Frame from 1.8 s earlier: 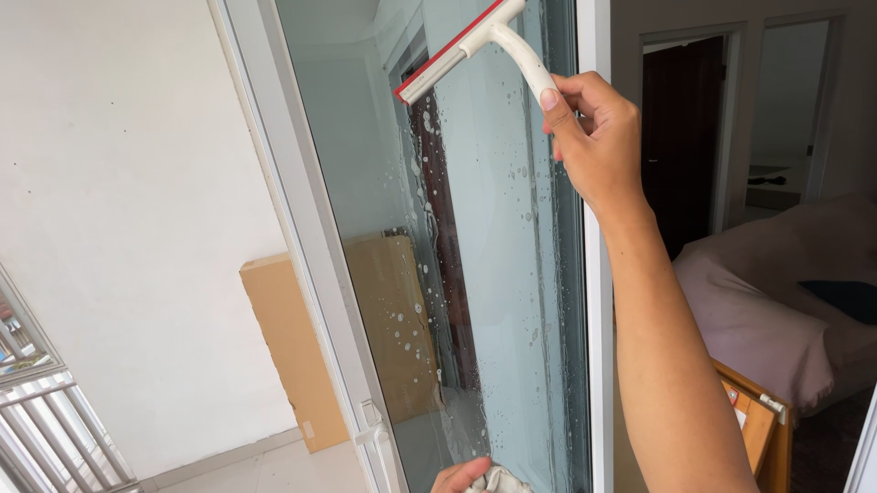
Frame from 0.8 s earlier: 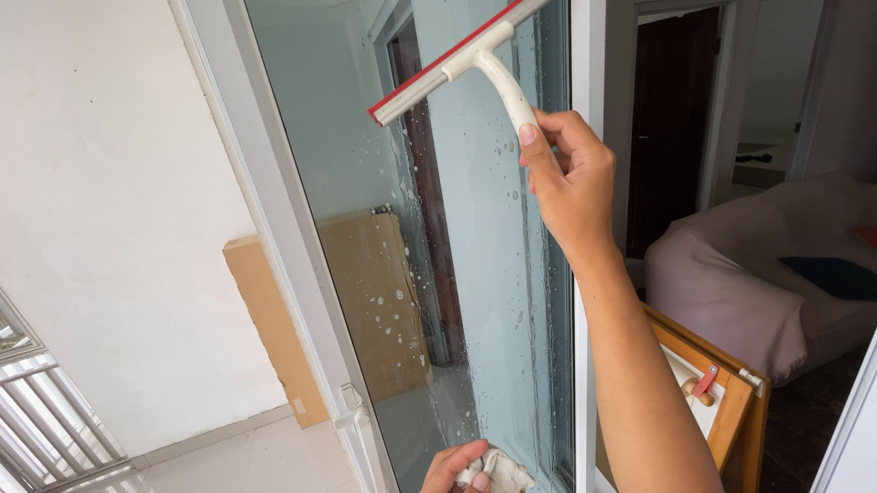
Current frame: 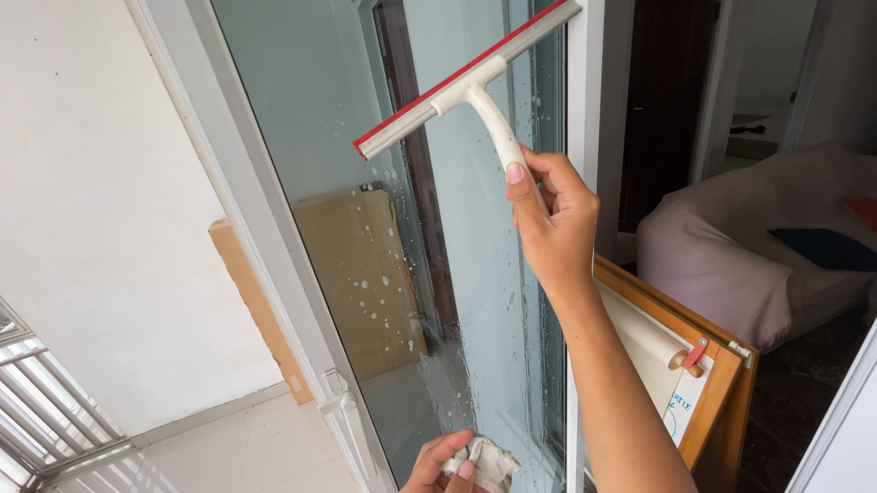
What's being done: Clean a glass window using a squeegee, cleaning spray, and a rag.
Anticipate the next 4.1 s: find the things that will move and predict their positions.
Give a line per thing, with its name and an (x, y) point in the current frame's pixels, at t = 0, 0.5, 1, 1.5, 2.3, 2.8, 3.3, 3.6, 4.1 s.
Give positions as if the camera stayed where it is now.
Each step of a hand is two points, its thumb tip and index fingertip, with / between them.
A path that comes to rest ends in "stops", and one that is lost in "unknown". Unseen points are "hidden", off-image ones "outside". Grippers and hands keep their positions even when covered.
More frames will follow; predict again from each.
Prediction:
white squeegee with red blade: (478, 97) (481, 143) (480, 188) (484, 217) (497, 269) (476, 238) (481, 260) (485, 275) (487, 299)
crumpled off-white rag: (485, 464) (486, 472) outside outside outside outside stops
left hand: (467, 458)/(465, 433) (467, 467)/(465, 443) (473, 492)/(474, 469) outside outside outside outside stops
right hand: (510, 168)/(507, 155) (508, 209)/(507, 194) (505, 251)/(504, 235) (505, 276)/(504, 267) (502, 296)/(499, 288) (502, 299)/(501, 285) (504, 320)/(504, 304) (509, 333)/(511, 317) (511, 353)/(513, 339)

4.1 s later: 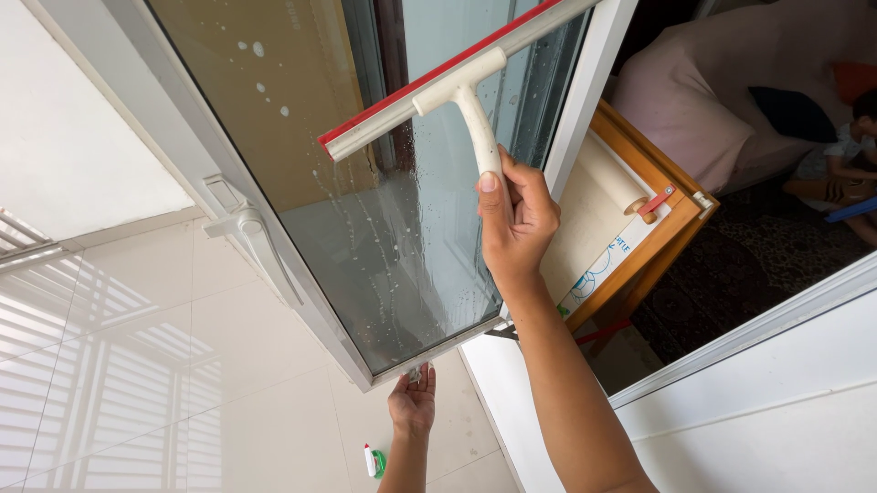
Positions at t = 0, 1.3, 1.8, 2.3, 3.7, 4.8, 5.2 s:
white squeegee with red blade: (466, 99) (469, 170) (463, 186) (461, 228) (456, 287) (455, 317) (454, 330)
left hand: (405, 379)/(412, 367) (400, 382)/(405, 372) (397, 383)/(405, 371) (390, 382)/(402, 368) (382, 385)/(405, 368) stops
right hand: (486, 176)/(491, 158) (480, 230)/(486, 214) (477, 242)/(482, 225) (472, 273)/(480, 255) (470, 319)/(477, 306) (465, 345)/(469, 335) (462, 357)/(464, 349)

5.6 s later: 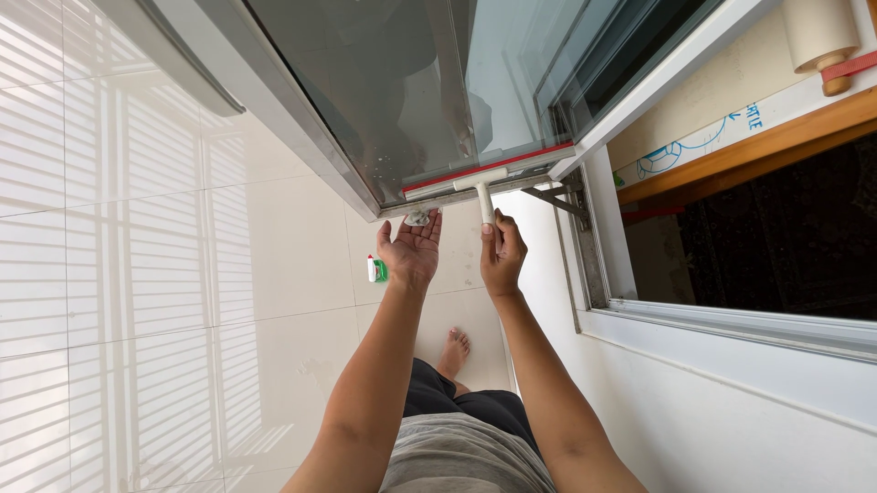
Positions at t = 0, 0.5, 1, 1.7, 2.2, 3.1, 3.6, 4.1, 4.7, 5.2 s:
white squeegee with red blade: (482, 190) (476, 200) (471, 208) (454, 242) (434, 296) (447, 281) (483, 265) (455, 290) (508, 317) (516, 322)
crumpled off-white rag: (417, 218) (416, 218) (416, 219) (438, 226) (468, 219) (427, 271) (395, 308) (423, 290) (503, 236) (527, 221)
left hand: (386, 223)/(417, 208) (386, 224)/(417, 207) (387, 223)/(417, 206) (414, 235)/(427, 225) (443, 235)/(457, 220) (414, 283)/(429, 265) (369, 318)/(384, 305) (404, 298)/(416, 287) (496, 229)/(497, 227) (529, 220)/(529, 213)
right hand: (485, 225)/(489, 219) (480, 234)/(482, 230) (472, 244)/(473, 242) (477, 283)/(482, 281) (467, 332)/(467, 321) (475, 313)/(474, 309) (499, 298)/(496, 307) (473, 320)/(469, 327) (518, 347)/(516, 354) (524, 352)/(519, 360)

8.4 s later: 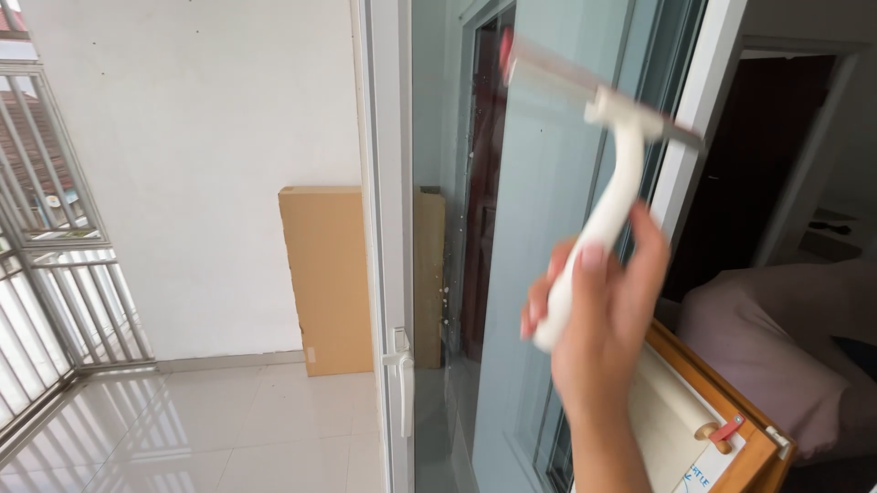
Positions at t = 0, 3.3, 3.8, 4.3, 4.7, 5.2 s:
white squeegee with red blade: (628, 142) (518, 195) (524, 245) (517, 299) (511, 327) (508, 367)
right hand: (588, 249)/(618, 204) (489, 275)/(520, 230) (496, 325)/(525, 283) (490, 374)/(519, 337) (484, 401)/(513, 365) (486, 439)/(511, 405)

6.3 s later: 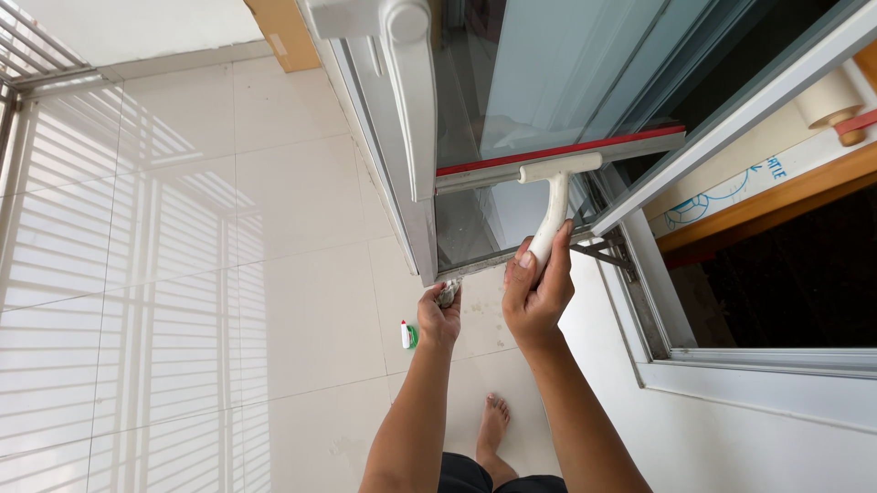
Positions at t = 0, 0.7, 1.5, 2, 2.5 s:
white squeegee with red blade: (559, 185) (529, 232) (511, 261) (505, 269) (503, 272)
right hand: (528, 255)/(562, 221) (512, 279)/(535, 255) (502, 301)/(519, 281) (500, 306)/(513, 288) (505, 313)/(514, 291)

